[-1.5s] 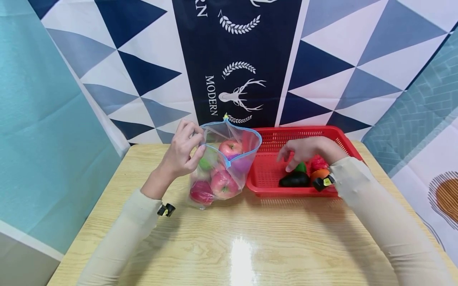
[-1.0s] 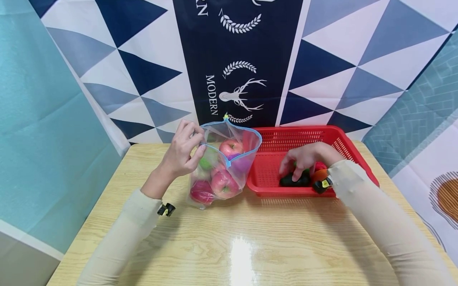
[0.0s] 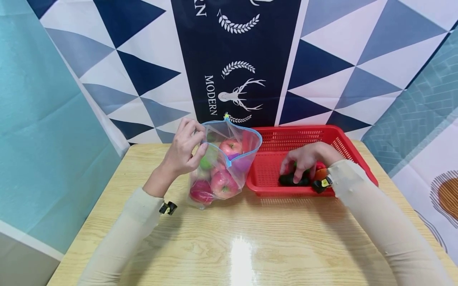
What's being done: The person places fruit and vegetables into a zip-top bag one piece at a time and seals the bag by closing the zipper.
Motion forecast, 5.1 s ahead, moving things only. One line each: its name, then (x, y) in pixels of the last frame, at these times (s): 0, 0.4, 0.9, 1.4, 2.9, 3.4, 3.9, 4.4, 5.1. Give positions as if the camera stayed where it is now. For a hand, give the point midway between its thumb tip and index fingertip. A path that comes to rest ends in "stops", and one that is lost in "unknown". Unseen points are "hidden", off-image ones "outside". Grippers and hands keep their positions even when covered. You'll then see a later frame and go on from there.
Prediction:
dark avocado: (294, 180) (295, 179) (284, 162) (273, 139) (217, 149) stops
right hand: (297, 179) (296, 179) (287, 159) (280, 135) (249, 129) (267, 122) (275, 125) (282, 146) (294, 159)

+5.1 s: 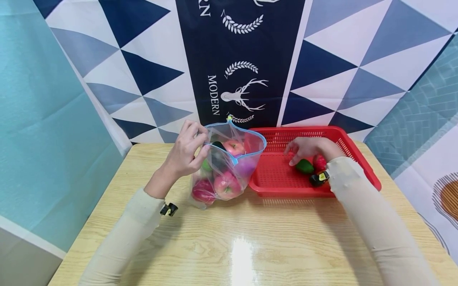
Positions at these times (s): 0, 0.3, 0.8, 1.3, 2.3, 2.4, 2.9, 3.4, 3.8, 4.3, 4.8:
green lime: (305, 166) (305, 166) (303, 169) (299, 163) (279, 133) (279, 131) (268, 119) (250, 135) (243, 148) (235, 168) (234, 168)
right hand: (296, 160) (299, 165) (302, 169) (299, 163) (281, 131) (280, 129) (271, 118) (254, 138) (247, 151) (252, 147) (277, 133)

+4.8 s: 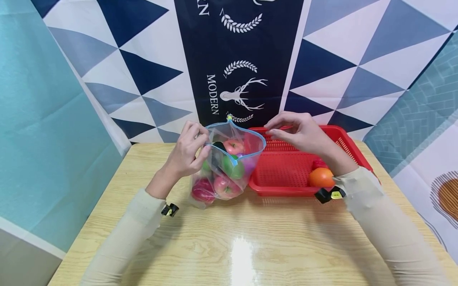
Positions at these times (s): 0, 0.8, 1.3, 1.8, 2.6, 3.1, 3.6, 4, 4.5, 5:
red bell pepper: (318, 164) (318, 164) (318, 164) (324, 161) (321, 158) (308, 148) (283, 129) (269, 114) (242, 134) (236, 143)
right hand: (276, 132) (298, 146) (316, 156) (324, 164) (323, 156) (302, 148) (282, 131) (269, 116) (250, 136) (250, 141)

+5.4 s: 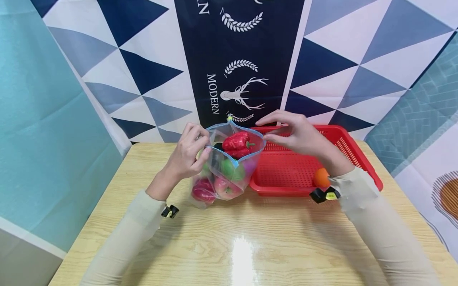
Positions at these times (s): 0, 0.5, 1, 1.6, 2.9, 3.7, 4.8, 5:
orange: (322, 178) (322, 178) (322, 178) (326, 178) (295, 146) (258, 127) (231, 151) (233, 152)
right hand: (269, 133) (292, 141) (312, 159) (324, 175) (296, 144) (265, 125) (255, 154) (250, 173)

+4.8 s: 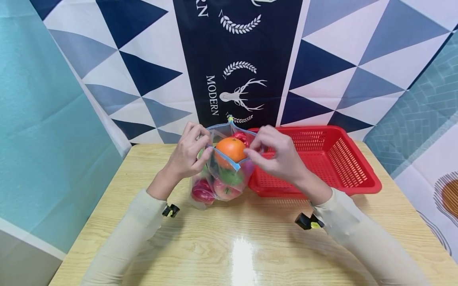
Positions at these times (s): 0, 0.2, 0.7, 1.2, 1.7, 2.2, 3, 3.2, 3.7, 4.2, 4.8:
clear zip-top bag with blue zipper: (224, 164) (224, 165) (220, 163) (212, 165) (213, 164) (208, 156) stops
green lime: (231, 174) (230, 174) (230, 164) (231, 164) (231, 164) (236, 151) (236, 149) (236, 148) (237, 147) (237, 145) (237, 143)
red bell pepper: (241, 139) (242, 139) (230, 127) (212, 130) (211, 130) (184, 148) (191, 145) (190, 144) (191, 142) (191, 141) (186, 150)
orange: (230, 152) (231, 152) (227, 142) (218, 148) (218, 148) (225, 133) stops
left hand: (217, 146) (218, 147) (222, 145) (212, 134) (200, 125) (166, 115) (168, 137) (169, 135) (177, 133) stops
right hand: (254, 155) (249, 174) (254, 137) (248, 141) (246, 139) (261, 114) (266, 122) (264, 125) (262, 122) (202, 128) (183, 132)

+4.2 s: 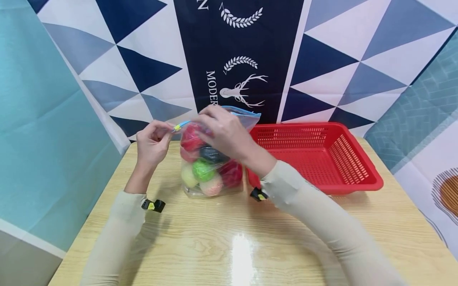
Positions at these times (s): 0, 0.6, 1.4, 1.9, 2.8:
red bell pepper: (191, 138) (186, 147) (192, 137) (187, 138) hidden
left hand: (179, 129) (178, 131) (172, 123) (161, 121) unknown
right hand: (202, 125) (182, 129) (222, 110) (252, 106) unknown

